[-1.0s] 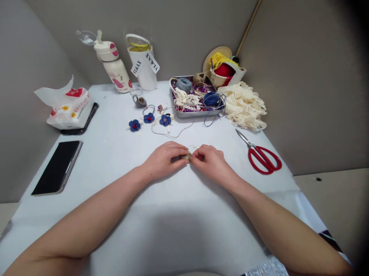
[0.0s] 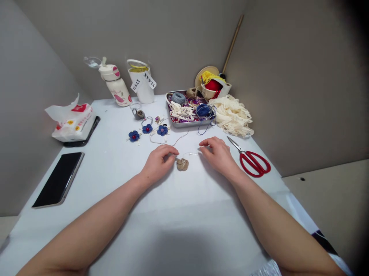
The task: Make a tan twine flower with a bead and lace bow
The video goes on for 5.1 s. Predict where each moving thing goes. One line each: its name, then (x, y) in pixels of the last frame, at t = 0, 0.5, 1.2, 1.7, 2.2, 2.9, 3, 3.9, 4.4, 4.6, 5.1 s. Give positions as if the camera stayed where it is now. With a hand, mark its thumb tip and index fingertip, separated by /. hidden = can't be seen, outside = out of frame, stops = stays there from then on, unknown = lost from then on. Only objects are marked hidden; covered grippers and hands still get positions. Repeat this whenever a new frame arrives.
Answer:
white lace bow piece: hidden hidden hidden hidden hidden (193, 94) (193, 87) (190, 150) (204, 147) stops
left hand: (173, 157)/(179, 155) (179, 159)/(182, 161) (173, 119)/(174, 117) (173, 111)/(171, 114) (188, 99)/(188, 99) (190, 89)/(189, 91) (187, 80)/(186, 83) (182, 135)/(184, 137) (177, 101)/(178, 103) (177, 95)/(179, 95) (182, 98)/(184, 100)
right hand: (203, 148)/(200, 147) (199, 150)/(195, 150) (202, 147)/(197, 148) (200, 148)/(195, 151) (198, 149)/(195, 152) (198, 149)/(195, 152) (198, 149)/(195, 153) (195, 148)/(191, 140) (206, 137)/(203, 142) stops

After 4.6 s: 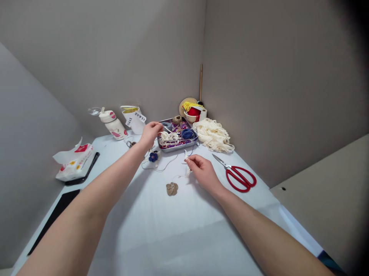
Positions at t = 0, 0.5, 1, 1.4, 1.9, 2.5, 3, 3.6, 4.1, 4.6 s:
white lace bow piece: (187, 169) (188, 169) (188, 172) (187, 172) (186, 173) (188, 171) (176, 175) (177, 177) (177, 175) (178, 171)
left hand: (161, 126)/(163, 127) (168, 127)/(170, 128) (178, 131)/(178, 130) (189, 123)/(190, 122) (185, 112)/(184, 113) (187, 163)/(192, 156) (176, 171)/(177, 171) (178, 174)/(180, 175) (177, 175)/(180, 175) (178, 178)/(182, 180)
right hand: (187, 160)/(188, 164) (187, 161)/(187, 166) (187, 162)/(186, 166) (185, 165)/(184, 169) (185, 164)/(184, 168) (186, 161)/(186, 164) (179, 171)/(180, 167) stops

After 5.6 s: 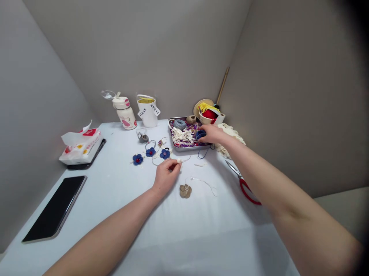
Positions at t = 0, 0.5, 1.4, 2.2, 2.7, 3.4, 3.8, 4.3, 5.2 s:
blue twine ball: (201, 135) (202, 115) (198, 139) stops
bundle of cream cord: (183, 136) (183, 136) (183, 136) (180, 137) (186, 130) (186, 131) (192, 109) (190, 113) (189, 124)
right hand: (199, 140)/(200, 130) (201, 119)/(203, 112) (203, 131)/(198, 129) (181, 146)/(176, 133) (192, 122)/(189, 120) (191, 135)/(189, 122) (198, 106)/(197, 107) (192, 110)/(194, 110) (197, 118)/(198, 119)

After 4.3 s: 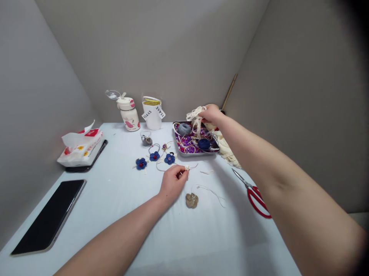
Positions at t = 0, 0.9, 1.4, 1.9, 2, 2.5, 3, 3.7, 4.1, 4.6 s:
white lace bow piece: (187, 169) (187, 169) (187, 169) (187, 169) (187, 169) (187, 169) (187, 169) (183, 164) (189, 168) (193, 175)
bundle of cream cord: (196, 117) (194, 129) stops
thin cream lace scrap: hidden hidden hidden (218, 138) (218, 138) (210, 160) (211, 180) hidden hidden (213, 181)
left hand: (185, 173)/(187, 175) (186, 172)/(187, 175) (186, 173)/(188, 175) (186, 173)/(188, 176) (186, 172)/(188, 176) (186, 171)/(187, 173) (186, 172)/(188, 173) (183, 168)/(184, 170) (192, 173)/(190, 172) (192, 178)/(191, 178)
right hand: (198, 115)/(200, 114) (203, 123)/(203, 124) (215, 146)/(215, 146) (222, 143)/(223, 143) (223, 142)/(224, 143) (214, 162)/(214, 166) (210, 177)/(211, 180) (212, 172)/(212, 175) (209, 174)/(207, 170) (203, 199)/(205, 198)

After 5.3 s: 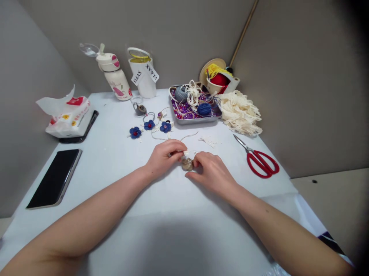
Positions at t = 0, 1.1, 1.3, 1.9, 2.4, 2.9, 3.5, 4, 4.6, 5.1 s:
tan twine flower: (187, 164) (189, 164) (188, 161) (188, 160) (189, 159) (188, 158) (189, 160) (190, 157) (184, 151) (183, 151)
white lace bow piece: (186, 153) (190, 161) (187, 156) (184, 148) (182, 146) (186, 150) (188, 153) (190, 150) (185, 161) (183, 161)
needle with white thread: hidden hidden hidden hidden hidden hidden hidden hidden (202, 151) (192, 162)
left hand: (182, 153)/(186, 154) (186, 160)/(189, 162) (184, 157)/(187, 158) (187, 153)/(183, 152) (184, 148)/(181, 148) (189, 155)/(186, 153) (191, 158)/(189, 158) (195, 160)/(190, 156) (185, 150)/(185, 152) (185, 150)/(184, 150)
right hand: (191, 172)/(199, 169) (193, 166)/(194, 163) (193, 162)/(193, 162) (193, 157)/(193, 160) (194, 156)/(194, 158) (194, 156)/(195, 158) (193, 157)/(193, 158) (195, 155)/(195, 156) (203, 147)/(201, 150) (194, 160)/(193, 164)

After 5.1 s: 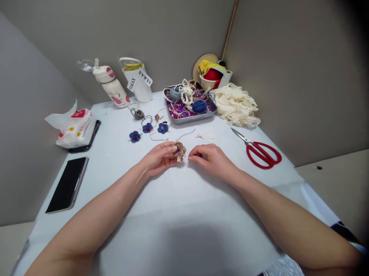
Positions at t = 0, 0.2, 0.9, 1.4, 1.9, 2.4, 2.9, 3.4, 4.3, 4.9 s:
tan twine flower: (180, 150) (181, 150) (182, 154) (184, 156) (184, 154) (183, 154) (183, 155) (183, 155) (183, 154) (176, 143)
white lace bow piece: (180, 159) (179, 159) (180, 162) (183, 148) (182, 147) (181, 147) (181, 148) (181, 148) (181, 147) (177, 150)
bundle of cream cord: (187, 92) (187, 92) (187, 92) (187, 92) (187, 92) (187, 92) (186, 93) (189, 75) (179, 98) (179, 98)
needle with white thread: (188, 159) (189, 158) (206, 151) (197, 147) (202, 150) (207, 154) (207, 154) (207, 154) (207, 154) hidden
left hand: (180, 148)/(181, 148) (180, 149)/(181, 149) (182, 153)/(181, 151) (186, 158)/(183, 152) (184, 156)/(182, 151) (184, 155)/(182, 151) (184, 156)/(182, 153) (184, 157)/(182, 152) (185, 156)/(182, 152) (176, 144)/(175, 141)
right hand: (190, 157)/(190, 161) (191, 158)/(192, 163) (214, 135)/(213, 134) (202, 143)/(200, 143) (202, 140)/(200, 139) (193, 95)/(192, 96) (188, 83)/(192, 81) (199, 43)/(197, 47) (184, 62)/(190, 64) (184, 138)/(184, 139)

